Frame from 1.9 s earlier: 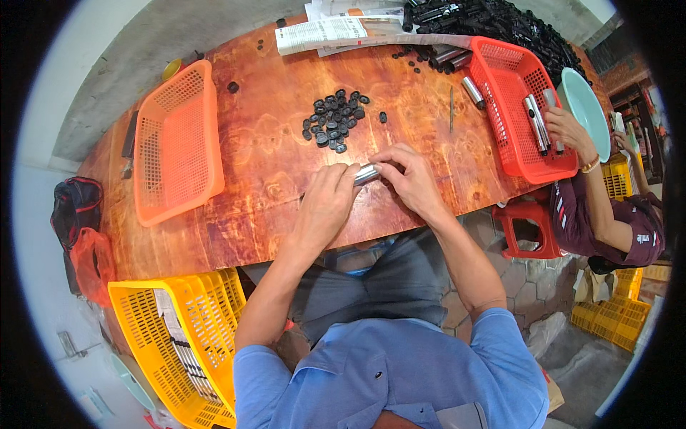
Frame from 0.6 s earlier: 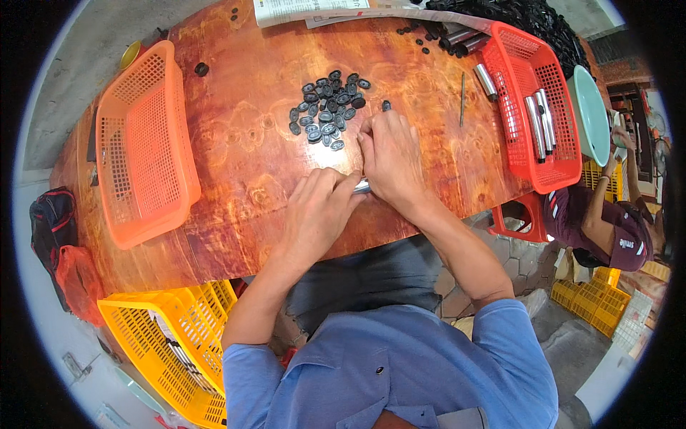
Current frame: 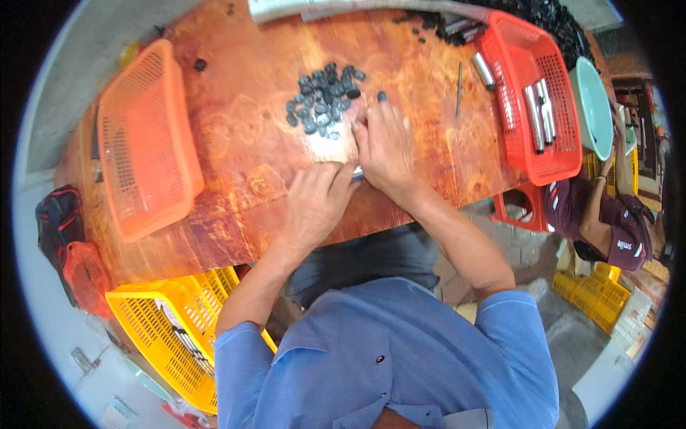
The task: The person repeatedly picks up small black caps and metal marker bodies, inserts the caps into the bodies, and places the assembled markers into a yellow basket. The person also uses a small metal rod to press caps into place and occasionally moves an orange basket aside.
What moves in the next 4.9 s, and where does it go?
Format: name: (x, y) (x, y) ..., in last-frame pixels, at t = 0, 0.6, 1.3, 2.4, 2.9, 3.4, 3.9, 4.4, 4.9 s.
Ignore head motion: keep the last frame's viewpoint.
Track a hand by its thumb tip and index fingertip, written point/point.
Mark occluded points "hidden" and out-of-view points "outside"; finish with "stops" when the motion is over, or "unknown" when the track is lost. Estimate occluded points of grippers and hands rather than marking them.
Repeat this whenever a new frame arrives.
silver metal tube with black end: (357, 173) (270, 264) (186, 348) (256, 337) (244, 329) (244, 332) hidden hidden hidden
left hand: (352, 187)/(352, 166) (273, 257)/(266, 245) (186, 353)/(185, 356) (266, 344)/(262, 344) (251, 332)/(247, 319) (244, 335)/(236, 319) (234, 335)/(229, 326) (247, 347)/(246, 349) (246, 347)/(247, 353)
right hand: (357, 124)/(368, 121) (324, 159)/(326, 146) (210, 242)/(200, 234) (215, 226)/(200, 215) stops

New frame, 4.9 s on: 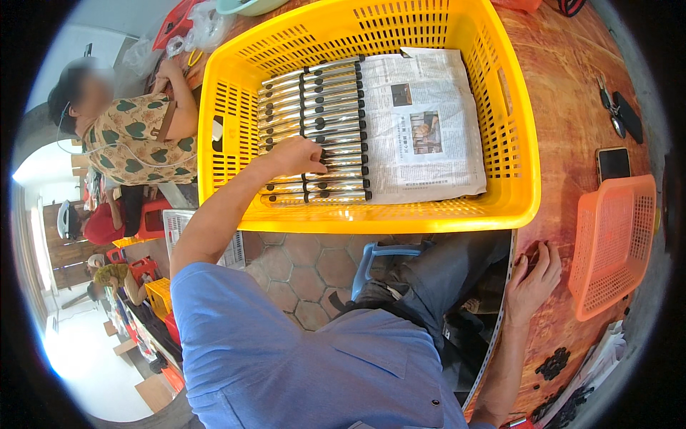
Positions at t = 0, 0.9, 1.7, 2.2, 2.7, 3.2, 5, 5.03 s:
orange plastic basket: (612, 246) (612, 246) (612, 246) (612, 246) (612, 246) (612, 246) (614, 265) (612, 268)
left hand: (324, 171)/(310, 165) (314, 139)/(319, 121) (310, 117)/(315, 93) (330, 79)/(332, 66) (370, 81)/(360, 60) (316, 86)/(301, 72) (599, 153)/(603, 128) (598, 152)/(603, 128)

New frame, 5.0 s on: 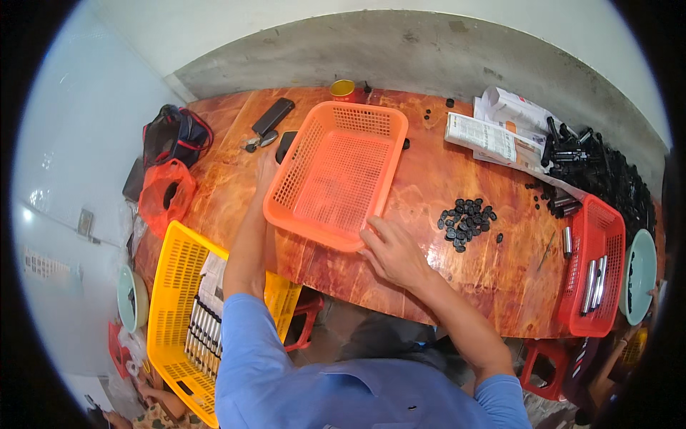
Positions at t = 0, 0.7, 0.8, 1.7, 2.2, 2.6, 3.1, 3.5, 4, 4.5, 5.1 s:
silver metal tube with black end: (588, 285) (588, 285) (588, 285) (588, 285) (588, 285) (588, 285) (588, 285) (588, 285) (588, 285) (588, 285) (587, 264)
orange plastic basket: (338, 175) (342, 176) (341, 176) (340, 177) (341, 176) (324, 174) stops
left hand: (290, 161)/(278, 150) (297, 162)/(282, 152) (297, 163)/(281, 154) (298, 158)/(282, 150) (300, 152)/(284, 146) (265, 150)/(270, 153) (255, 167)/(246, 160) (340, 219)/(336, 203) (377, 229)/(371, 211) (392, 240)/(387, 223) (471, 237)/(468, 187)
right hand: (366, 251)/(366, 233) (372, 255)/(372, 234) (372, 254)/(372, 234) (377, 251)/(378, 232) (382, 247)/(380, 229) (369, 247)/(367, 217) (384, 268)/(379, 252) unknown

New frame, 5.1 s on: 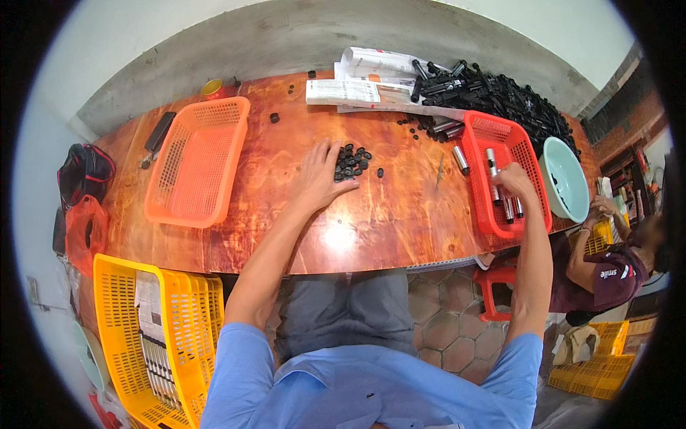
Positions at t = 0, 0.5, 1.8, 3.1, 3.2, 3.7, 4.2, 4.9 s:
silver metal tube with black end: (493, 176) (369, 164) (328, 160) (332, 162) (333, 163) (342, 169) (344, 171) (348, 176)
thin metal rod: (439, 172) (439, 172) (439, 172) (425, 178) (422, 179) (385, 170) (392, 168) (391, 161)
left hand: (356, 185)/(338, 140) (314, 143)/(326, 134) (332, 157)/(340, 149) (331, 158)/(338, 147) (332, 158)/(341, 147) (345, 166)/(356, 153) (346, 166)/(359, 153) (353, 172)/(365, 159)
right hand: (498, 177)/(502, 185) (375, 176)/(376, 161) (385, 170)/(386, 169) (430, 185)/(437, 184) (428, 181)/(434, 180) (385, 172)/(383, 164) (393, 165)/(390, 153) (389, 156)/(381, 155)

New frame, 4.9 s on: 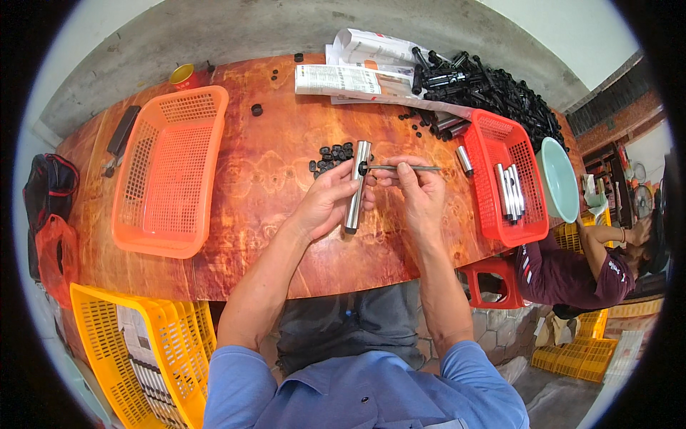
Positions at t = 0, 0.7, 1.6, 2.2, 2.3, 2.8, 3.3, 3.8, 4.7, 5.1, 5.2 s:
silver metal tube with black end: (357, 187) (357, 187) (353, 183) (356, 186) (356, 186) (359, 187) (354, 183) (347, 178) stops
thin metal rod: (403, 167) (400, 169) (425, 163) (410, 172) (407, 172) (395, 172) (386, 177) (436, 180) (436, 175) stops
small black oval cap: (372, 179) (372, 179) (372, 179) (372, 179) (372, 179) (372, 179) (372, 179) (372, 179) (370, 180) (386, 178) (387, 180)
left hand: (358, 179)/(368, 161) (361, 181)/(368, 158) (350, 173)/(364, 155) (356, 177)/(367, 160) (357, 178)/(367, 159) (364, 186)/(368, 158) (358, 179)/(359, 151) (345, 168)/(355, 148) (335, 163)/(343, 144) (339, 164)/(348, 147) (339, 164)/(350, 149)
right hand: (402, 163)/(390, 160) (396, 165)/(385, 162) (426, 156)/(413, 152) (405, 168)/(395, 162) (401, 169)/(390, 163) (387, 171)/(381, 166) (374, 176)/(375, 168) (440, 183)/(435, 169) (375, 178)/(376, 173) (390, 180)/(392, 172) (389, 183)/(392, 173)

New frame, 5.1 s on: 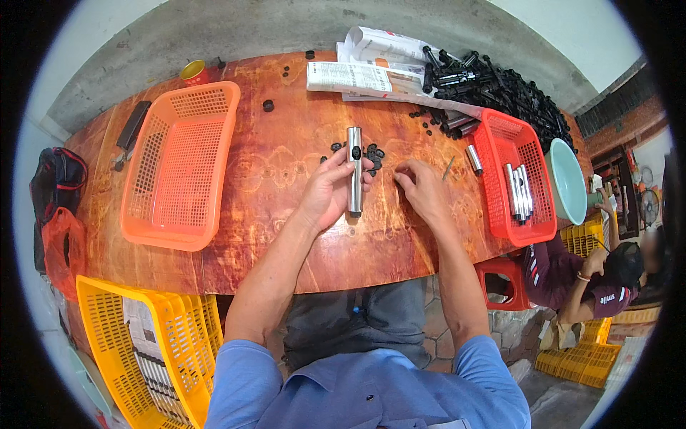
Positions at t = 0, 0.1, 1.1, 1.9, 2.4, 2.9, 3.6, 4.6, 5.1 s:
silver metal tube with black end: (355, 172) (355, 171) (369, 183) (361, 202) (364, 200) (370, 215) (369, 231) (370, 242) (372, 244)
small black oval cap: (397, 175) (397, 177) (377, 166) (378, 162) (386, 159) hidden hidden hidden hidden
left hand: (350, 160)/(360, 144) (351, 161)/(361, 145) (369, 170)/(378, 153) (368, 172)/(379, 186) (372, 176)/(380, 188) (383, 208)/(387, 198) (363, 241)/(374, 217) (368, 250)/(374, 228) (366, 252)/(373, 231)
right hand: (400, 177)/(403, 170) (400, 180)/(402, 170) (382, 176)/(383, 161) (379, 162)/(379, 154) (384, 165)/(385, 154) (401, 189)/(399, 174) (388, 229)/(382, 220) (392, 242)/(390, 232) (377, 206)/(384, 201)

